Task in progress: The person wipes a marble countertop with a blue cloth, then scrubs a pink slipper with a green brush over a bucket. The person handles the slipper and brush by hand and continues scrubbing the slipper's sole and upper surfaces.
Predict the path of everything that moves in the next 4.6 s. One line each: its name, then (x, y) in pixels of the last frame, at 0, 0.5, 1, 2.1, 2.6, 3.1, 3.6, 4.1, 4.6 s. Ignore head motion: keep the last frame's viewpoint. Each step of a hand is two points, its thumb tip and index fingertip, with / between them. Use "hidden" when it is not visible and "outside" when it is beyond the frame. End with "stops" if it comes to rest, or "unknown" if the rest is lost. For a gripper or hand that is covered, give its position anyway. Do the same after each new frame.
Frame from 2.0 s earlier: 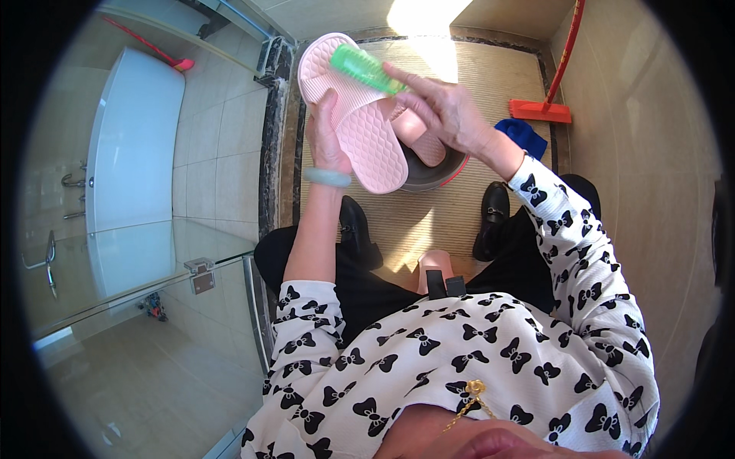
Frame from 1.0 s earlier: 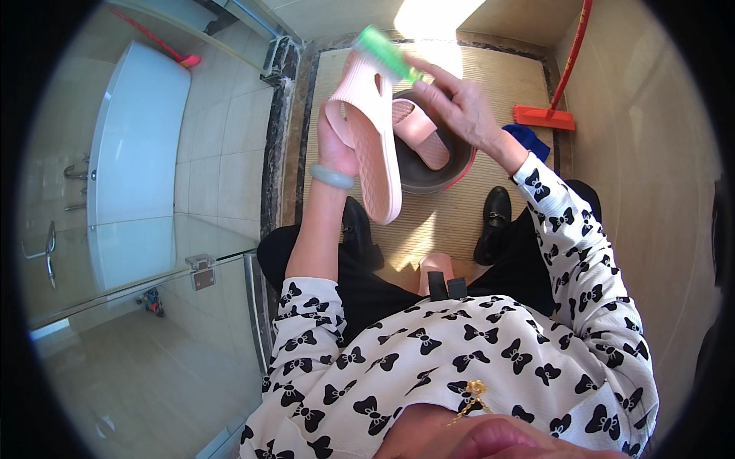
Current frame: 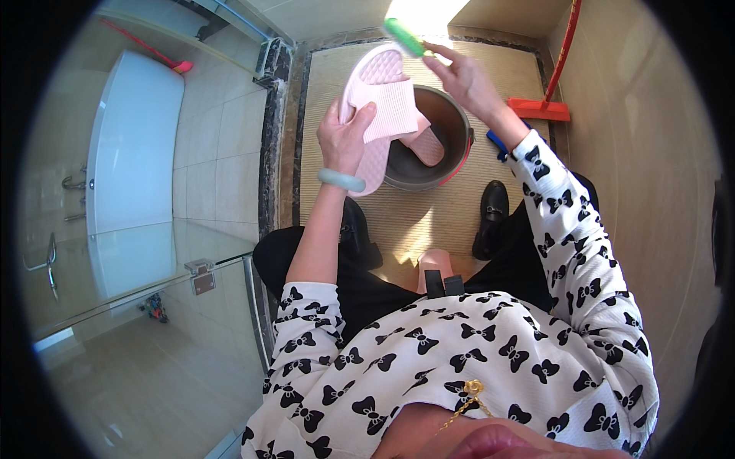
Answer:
pink slipper: (376, 116) (367, 126) (367, 79) (380, 99) (359, 93) (353, 92) (352, 89) (329, 100) (327, 101)
green scrub brush: (411, 42) (402, 38) (413, 64) (413, 30) (382, 58) (364, 88) (391, 51) (356, 81) (381, 49)
left hand: (368, 102)/(361, 96) (355, 99)/(356, 91) (365, 97)/(353, 79) (387, 131)/(359, 88) (353, 110)/(365, 89) (324, 103)/(360, 79) (324, 106)/(361, 76) (346, 111)/(339, 74) (337, 119)/(330, 76)
right hand: (418, 68)/(416, 48) (422, 67)/(416, 37) (415, 62)/(408, 83) (426, 60)/(420, 35) (413, 82)/(400, 59) (399, 109)/(379, 82) (406, 85)/(398, 59) (392, 111)/(375, 80) (408, 87)/(398, 57)

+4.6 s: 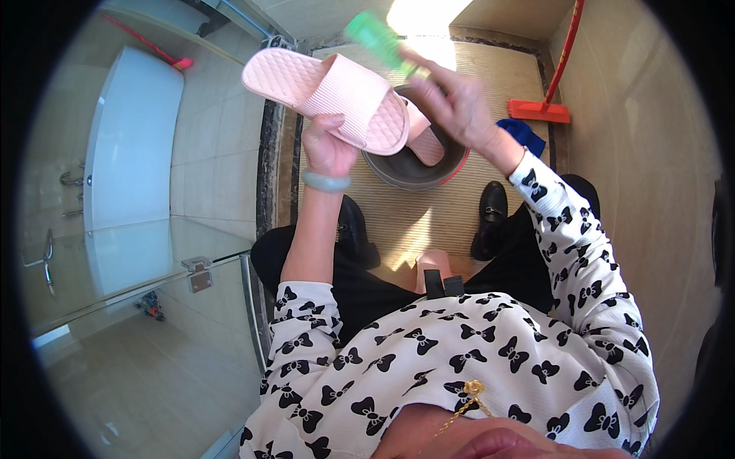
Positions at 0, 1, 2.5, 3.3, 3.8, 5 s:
pink slipper: (330, 99) (347, 110) (382, 124) (389, 124) (388, 118) (356, 117)
green scrub brush: (387, 47) (389, 56) (414, 41) (399, 60) (416, 48) (379, 71)
left hand: (339, 118)/(333, 74) (324, 102)/(353, 79) (402, 142)/(378, 92) (373, 117)/(399, 100) (372, 111)/(403, 97) (305, 108)/(340, 93)
right hand: (413, 87)/(403, 56) (416, 85)/(400, 67) (440, 59)/(431, 41) (423, 81)/(413, 63) (432, 66)/(432, 54) (416, 89)/(398, 70)

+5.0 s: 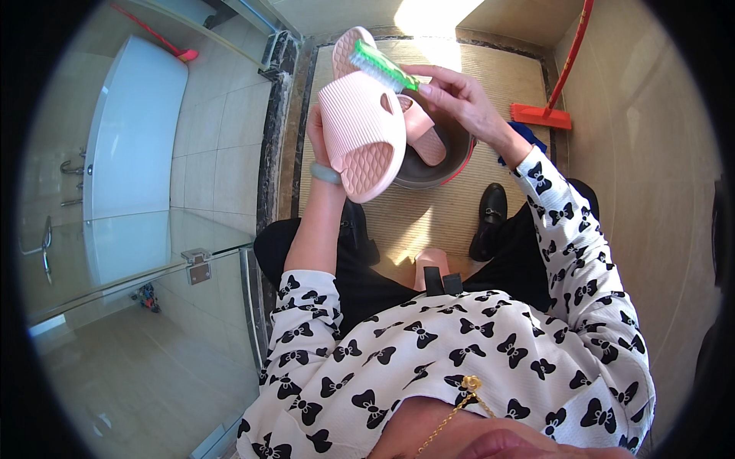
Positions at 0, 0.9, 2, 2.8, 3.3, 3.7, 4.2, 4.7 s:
pink slipper: (362, 115) (365, 116) (351, 89) (375, 101) (379, 102) (381, 97) (389, 94) (399, 102)
green scrub brush: (388, 70) (381, 93) (427, 42) (413, 55) (408, 53) (403, 62) (385, 95) (416, 49)
left hand: (311, 103)/(346, 90) (327, 105)/(350, 95) (365, 111)/(360, 79) (377, 115)/(381, 86) (388, 124)/(381, 90) (380, 126)/(365, 92) (367, 123)/(369, 102) (373, 136)/(377, 104)
right hand: (423, 89)/(407, 70) (413, 106)/(394, 86) (437, 69)/(439, 49) (429, 83)/(424, 56) (429, 84)/(425, 56) (424, 85)/(419, 61) (417, 101)/(407, 76) (430, 74)/(427, 51)

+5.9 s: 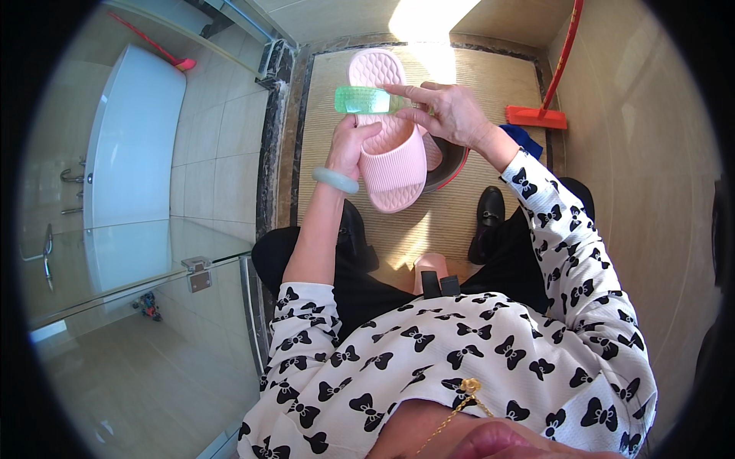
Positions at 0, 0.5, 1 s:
green scrub brush: (374, 101) (410, 51) (399, 57)
left hand: (381, 122)/(384, 106) (383, 126)/(385, 110) (357, 107)/(374, 107)
right hand: (405, 106)/(394, 74) (422, 75)/(421, 50) (418, 78)/(413, 61)

